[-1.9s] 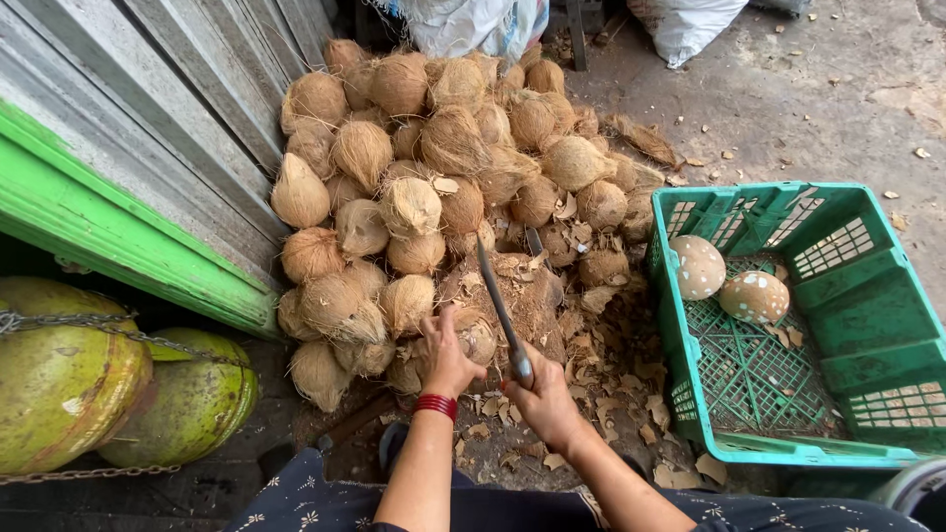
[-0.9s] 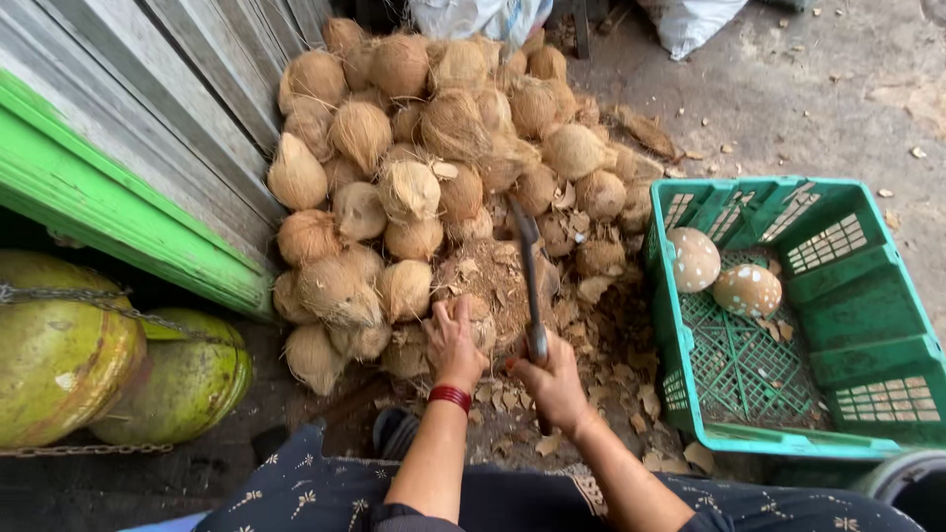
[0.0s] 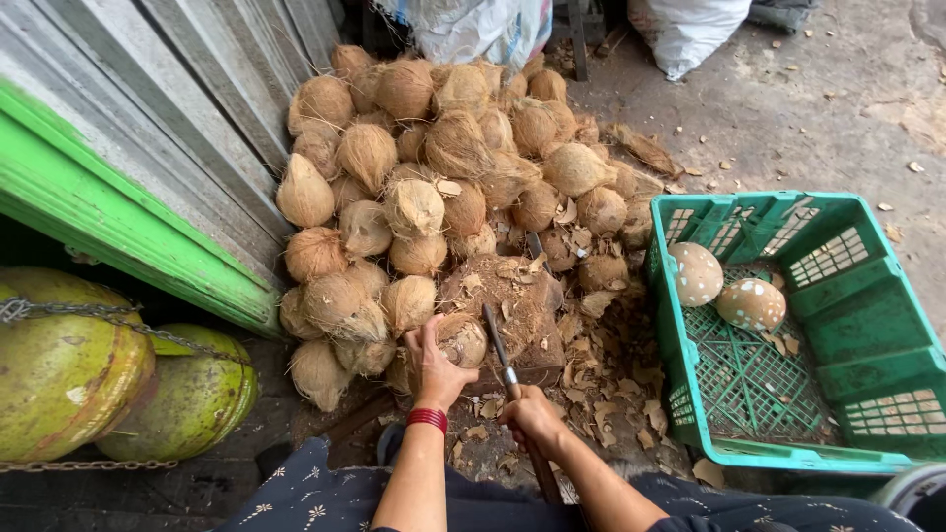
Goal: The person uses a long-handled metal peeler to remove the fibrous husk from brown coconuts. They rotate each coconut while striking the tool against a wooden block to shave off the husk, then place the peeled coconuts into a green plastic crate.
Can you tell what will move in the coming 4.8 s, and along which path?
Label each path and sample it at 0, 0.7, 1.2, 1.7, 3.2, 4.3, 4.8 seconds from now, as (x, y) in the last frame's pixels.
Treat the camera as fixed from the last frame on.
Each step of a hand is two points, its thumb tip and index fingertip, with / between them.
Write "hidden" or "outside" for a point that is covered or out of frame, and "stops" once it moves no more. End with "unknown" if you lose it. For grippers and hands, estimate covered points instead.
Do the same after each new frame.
long-handled metal peeler blade: (506, 364) (519, 346) (510, 357) (520, 353) (518, 337) (514, 351) (518, 359)
left hand: (473, 378)/(440, 321) (481, 375)/(450, 312) (481, 375)/(458, 309) (482, 372)/(464, 304) (479, 380)/(460, 306) (481, 375)/(437, 311) (477, 380)/(431, 322)
right hand: (502, 415)/(506, 408) (518, 401)/(521, 393) (514, 411)/(523, 405) (512, 405)/(521, 400) (518, 391)/(527, 389) (515, 400)/(521, 394) (521, 414)/(526, 407)

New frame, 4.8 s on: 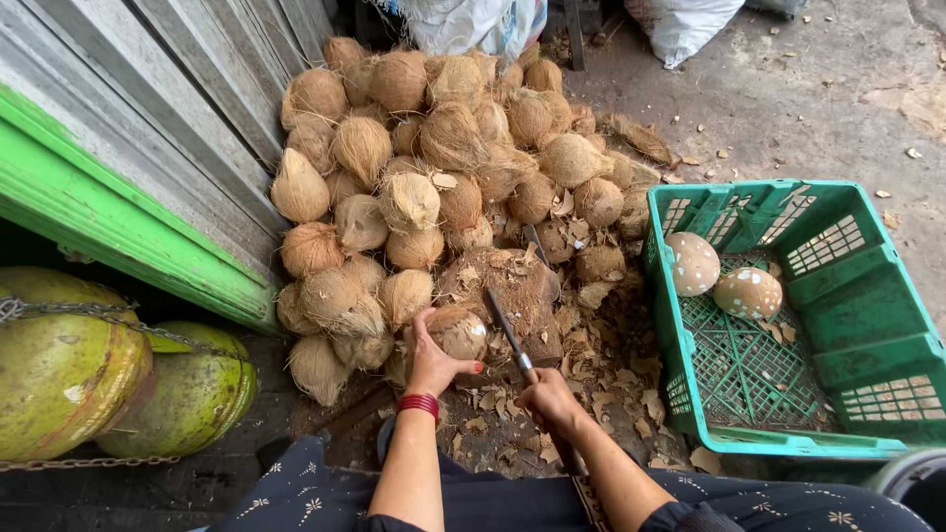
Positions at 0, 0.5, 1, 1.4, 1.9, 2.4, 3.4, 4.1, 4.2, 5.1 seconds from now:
partly shelled brown coconut: (458, 335) (471, 328) (474, 331) (471, 337) (469, 328) (468, 331) (476, 326) (469, 334) stops
long-handled metal peeler blade: (517, 349) (514, 324) (519, 323) (515, 349) (523, 346) (513, 350) (517, 349) (497, 352) (520, 348) (504, 331)
left hand: (477, 370)/(431, 312) (491, 362)/(454, 313) (493, 362)/(462, 307) (498, 358)/(449, 315) (492, 357)/(456, 313) (492, 372)/(462, 302) (501, 361)/(452, 304) (497, 364)/(460, 316) (500, 360)/(458, 308) (489, 360)/(467, 309)
right hand: (521, 403)/(526, 396) (512, 379)/(521, 379) (520, 381)/(527, 381) (515, 399)/(516, 391) (522, 400)/(528, 393) (518, 403)/(522, 395) (520, 401)/(512, 389) (515, 394)/(513, 385) (525, 396)/(513, 383) (510, 388)/(516, 381)

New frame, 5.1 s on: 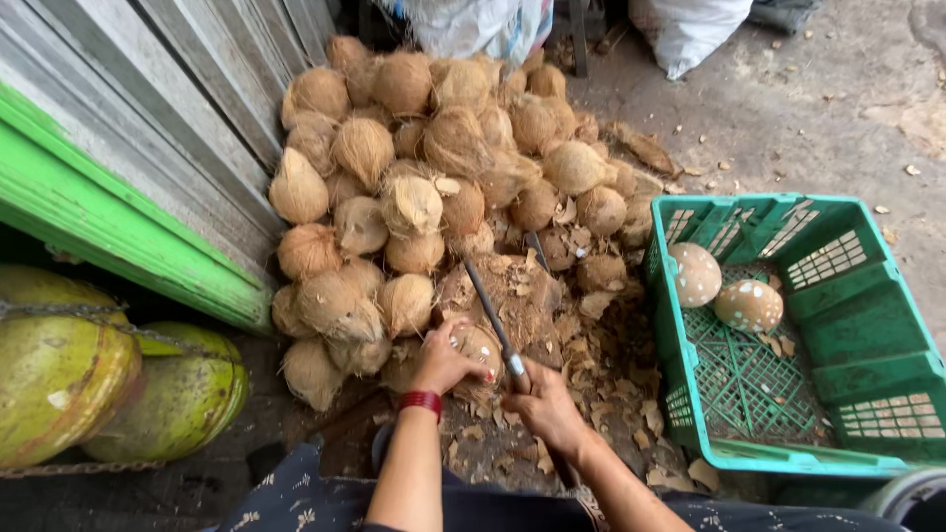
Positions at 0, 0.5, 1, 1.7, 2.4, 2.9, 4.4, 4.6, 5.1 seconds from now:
long-handled metal peeler blade: (507, 347) (504, 370) (523, 376) (517, 360) (508, 343) (530, 360) (529, 373) (529, 379) (515, 356)
left hand: (491, 376)/(469, 322) (495, 378)/(459, 327) (493, 381)/(464, 329) (495, 382)/(469, 313) (487, 384)/(471, 319) (487, 370)/(452, 311) (497, 372)/(474, 327) (486, 379)/(454, 331) (497, 377)/(466, 318)
right hand: (511, 405)/(518, 398) (513, 424)/(514, 416) (523, 430)/(529, 419) (517, 416)/(523, 409) (519, 409)/(522, 402) (526, 404)/(532, 400) (528, 426)/(531, 421) (531, 431)/(536, 425) (525, 407)/(524, 403)

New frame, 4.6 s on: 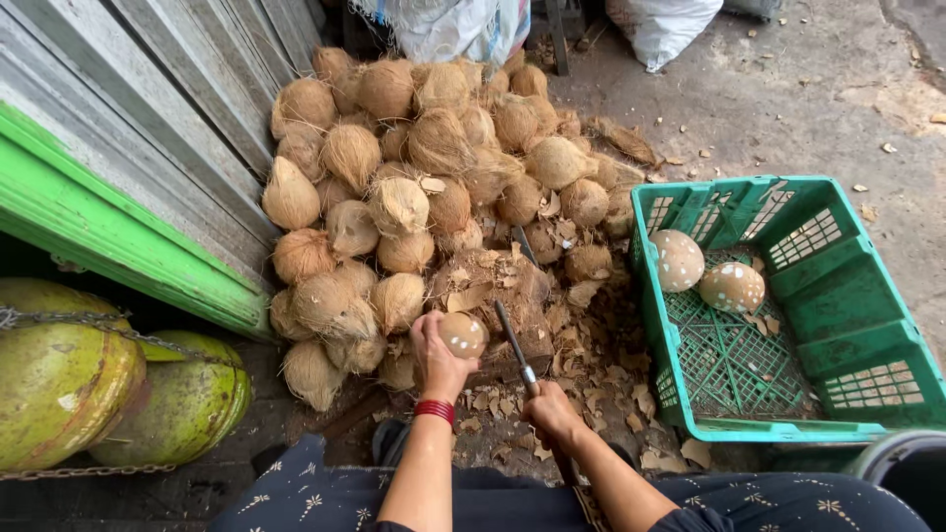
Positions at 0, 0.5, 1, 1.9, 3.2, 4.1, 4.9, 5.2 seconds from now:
long-handled metal peeler blade: (522, 362) (506, 340) (499, 337) (508, 351) (506, 320) (502, 322) (520, 348) (509, 357)
left hand: (480, 364)/(447, 319) (491, 362)/(458, 306) (483, 367)/(454, 316) (490, 352)/(456, 307) (477, 367)/(451, 308) (470, 360)/(465, 315) (464, 350)/(414, 316) (482, 345)/(429, 308)
right hand: (525, 413)/(530, 407) (518, 388)/(517, 385) (505, 384)/(507, 381) (517, 403)/(519, 399) (508, 377)/(513, 372) (508, 385)/(517, 378) (523, 397)/(529, 392) (524, 404)/(525, 399)

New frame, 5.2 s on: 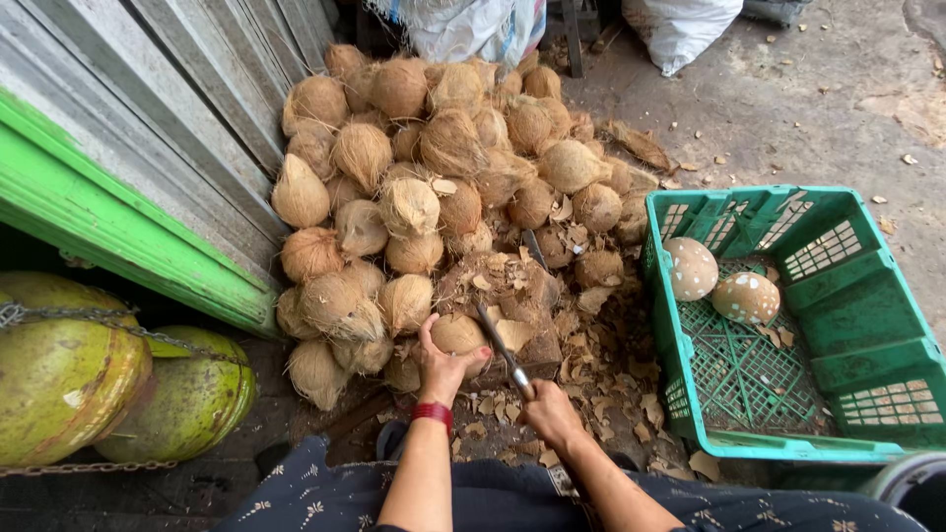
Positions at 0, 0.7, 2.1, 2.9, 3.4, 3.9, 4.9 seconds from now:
long-handled metal peeler blade: (511, 365) (534, 349) (479, 359) (524, 363) (510, 363) (507, 358) (504, 343)
left hand: (484, 352)/(431, 314) (491, 370)/(463, 316) (485, 354)/(470, 323) (479, 384)/(467, 314) (486, 362)/(443, 316) (478, 377)/(458, 310) (491, 351)/(452, 306)
right hand: (526, 413)/(526, 409) (535, 403)/(535, 396) (510, 405)/(505, 397) (529, 404)/(525, 388) (513, 415)/(516, 408) (511, 396)/(514, 391) (506, 407)/(514, 396)

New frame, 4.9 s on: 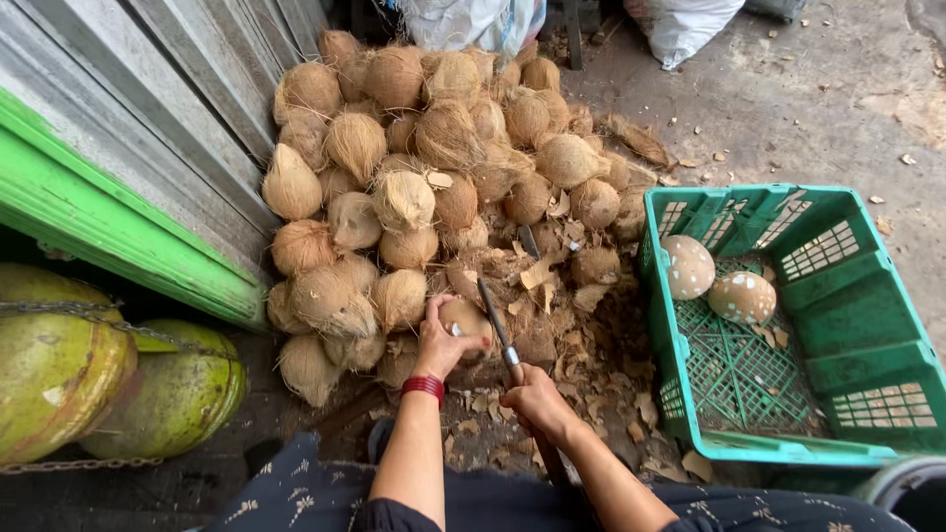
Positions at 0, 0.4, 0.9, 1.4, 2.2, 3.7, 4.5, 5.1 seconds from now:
partly shelled brown coconut: (463, 325) (474, 329) (453, 335) (471, 362) (459, 333) (474, 345) (471, 351) (458, 344)
long-handled metal peeler blade: (504, 341) (526, 355) (498, 363) (520, 352) (509, 351) (523, 362) (517, 374) (510, 361)
left hand: (490, 349)/(452, 303) (500, 353)/(464, 298) (484, 356)/(446, 307) (494, 384)/(478, 326) (467, 322)/(440, 305) (493, 373)/(464, 316) (490, 374)/(466, 323) (474, 364)/(435, 329)
right hand: (505, 405)/(513, 395) (517, 395)/(524, 390) (502, 417)/(509, 404) (512, 385)/(517, 382) (511, 415)/(515, 409) (514, 403)/(523, 397) (516, 424)/(521, 417) (513, 414)/(521, 407)

